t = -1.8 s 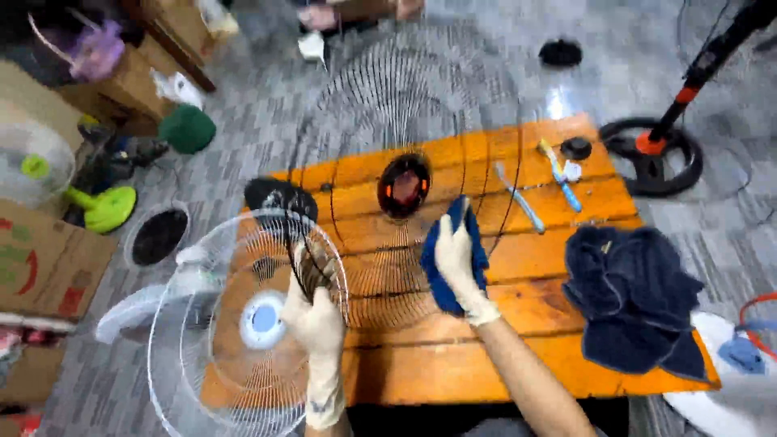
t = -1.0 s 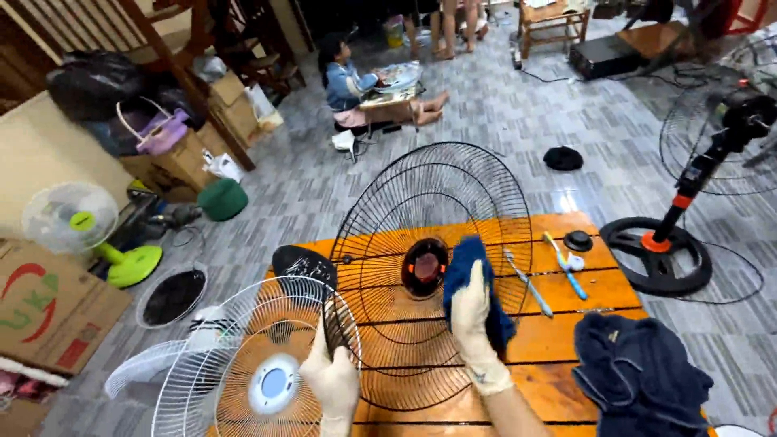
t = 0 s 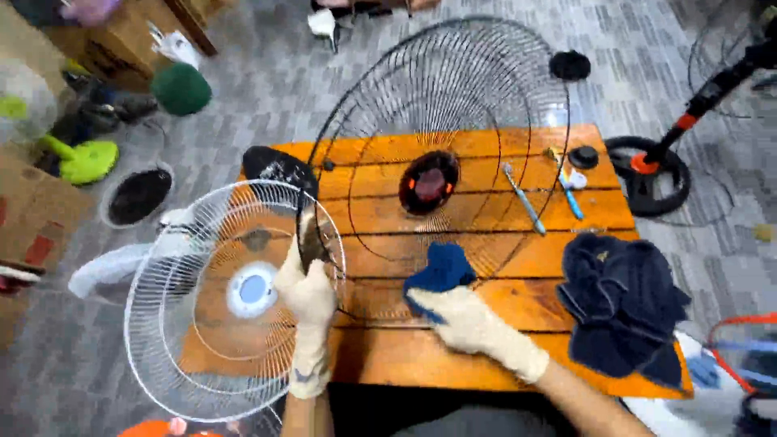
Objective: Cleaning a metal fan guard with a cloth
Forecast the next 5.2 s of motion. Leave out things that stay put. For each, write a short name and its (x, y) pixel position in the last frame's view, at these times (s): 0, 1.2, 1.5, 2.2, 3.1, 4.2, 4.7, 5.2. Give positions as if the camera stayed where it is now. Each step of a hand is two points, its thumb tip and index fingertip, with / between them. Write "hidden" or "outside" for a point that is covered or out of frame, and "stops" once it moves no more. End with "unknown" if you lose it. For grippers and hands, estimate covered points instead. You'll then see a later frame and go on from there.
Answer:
black wire fan guard: (430, 183) (435, 173) (440, 175) (433, 175) (428, 191) (431, 196) (415, 199) (414, 197)
blue cleaning cloth: (441, 277) (447, 280) (488, 238) (493, 242) (500, 212) (492, 155) (482, 205) (496, 277)
left hand: (315, 261)/(305, 218) (365, 293)/(327, 244) (364, 295)/(331, 240) (361, 298)/(328, 246) (342, 304)/(310, 248) (338, 301)/(318, 253) (330, 308)/(304, 264) (320, 284)/(297, 244)
right hand: (430, 321)/(409, 290) (417, 314)/(413, 285) (456, 225)/(472, 214) (454, 241)/(471, 225) (516, 123)/(510, 139) (507, 85)/(513, 77) (498, 174)/(497, 169) (507, 286)/(507, 290)

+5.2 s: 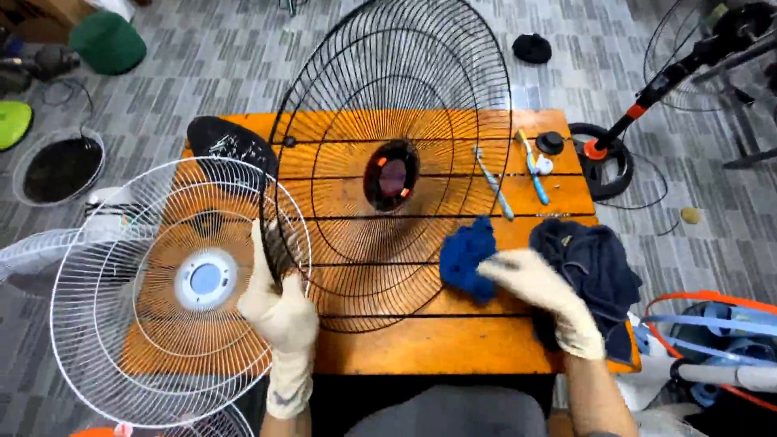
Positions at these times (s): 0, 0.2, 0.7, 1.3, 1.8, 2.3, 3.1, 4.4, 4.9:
black wire fan guard: (391, 176) (394, 174) (403, 165) (412, 165) (409, 166) (413, 168) (408, 171) (442, 165) (429, 170)
blue cleaning cloth: (469, 260) (531, 244) (483, 247) (475, 255) (478, 253) (417, 279) (455, 193) (364, 197) (417, 280)
left hand: (286, 272)/(258, 228) (285, 264)/(257, 221) (289, 258)/(264, 209) (303, 269)/(301, 236) (298, 268)/(278, 225) (303, 270)/(281, 225) (299, 280)/(277, 234) (305, 270)/(287, 226) (310, 266)/(289, 220)
right hand: (480, 269)/(479, 273) (585, 208)/(560, 217) (412, 259)/(410, 246) (444, 225)/(443, 220) (417, 244)/(415, 241) (334, 229)/(329, 227) (479, 111)/(481, 104) (351, 120)/(358, 114) (342, 276)/(340, 271)

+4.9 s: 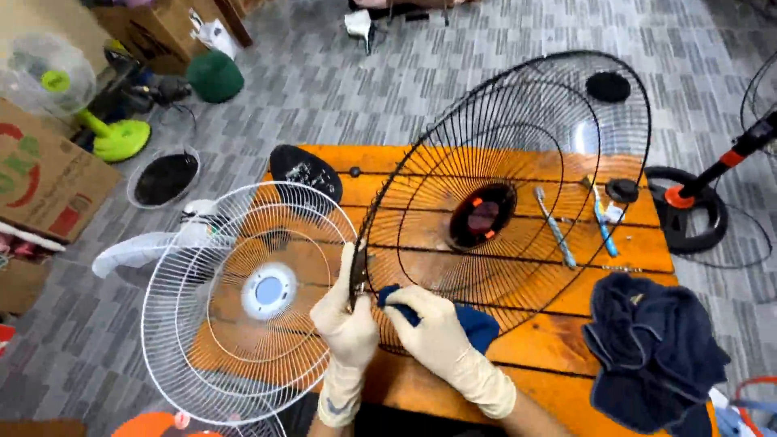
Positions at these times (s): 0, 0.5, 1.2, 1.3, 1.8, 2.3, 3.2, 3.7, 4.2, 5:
black wire fan guard: (482, 215) (483, 217) (496, 217) (503, 218) (522, 211) (468, 218) (485, 223) (525, 164) (523, 143) (538, 193)
blue cleaning cloth: (461, 322) (483, 326) (570, 247) (588, 223) (514, 244) (494, 325) (632, 313) (676, 268) (694, 241) (552, 313)
left hand: (360, 295)/(346, 250) (359, 292)/(350, 258) (360, 290)/(355, 255) (364, 295)/(360, 255) (373, 301)/(373, 253) (351, 292)/(329, 255) (352, 290)/(338, 253) (363, 243)/(363, 221) (449, 282)/(460, 276) (433, 281)/(428, 268)
right hand: (388, 308)/(386, 302) (488, 303)/(486, 302) (626, 152)/(630, 150) (639, 124)/(644, 124) (424, 230)/(422, 226) (530, 322)/(550, 288) (679, 282)/(699, 273) (748, 201)/(747, 214) (756, 196)/(748, 187) (466, 322)/(484, 303)

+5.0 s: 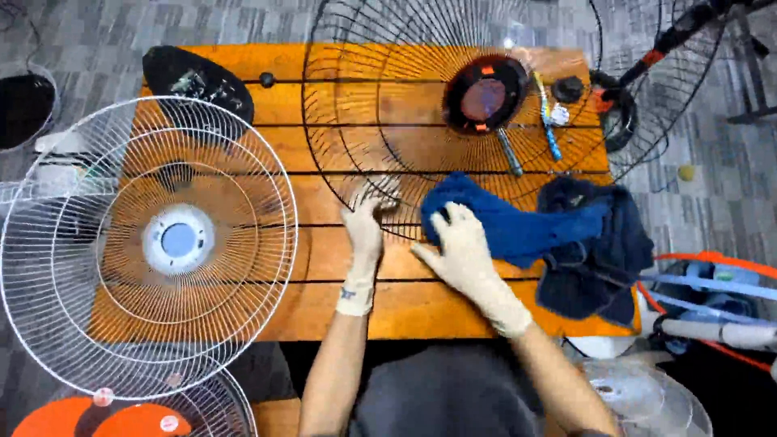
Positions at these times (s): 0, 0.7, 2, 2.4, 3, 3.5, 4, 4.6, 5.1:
black wire fan guard: (484, 95) (465, 90) (456, 83) (452, 85) (430, 76) (436, 74) (432, 63) (415, 62) (432, 67)
blue cleaning cloth: (504, 225) (483, 235) (461, 228) (467, 231) (455, 223) (452, 218) (449, 213) (448, 213) (447, 220)
left hand: (376, 206)/(369, 192) (369, 213)/(366, 206) (370, 202)/(362, 201) (353, 221)/(348, 210) (340, 208)/(339, 208) (336, 204)/(339, 207) (326, 196)/(327, 196) (349, 205)/(343, 183) (336, 211)/(330, 183)
right hand: (417, 246)/(435, 224) (410, 242)/(414, 216) (418, 281)/(420, 238) (414, 279)/(422, 243) (390, 267)/(407, 227) (386, 259)/(403, 228) (378, 254)/(406, 234) (395, 241)/(400, 218) (415, 240)/(412, 237)

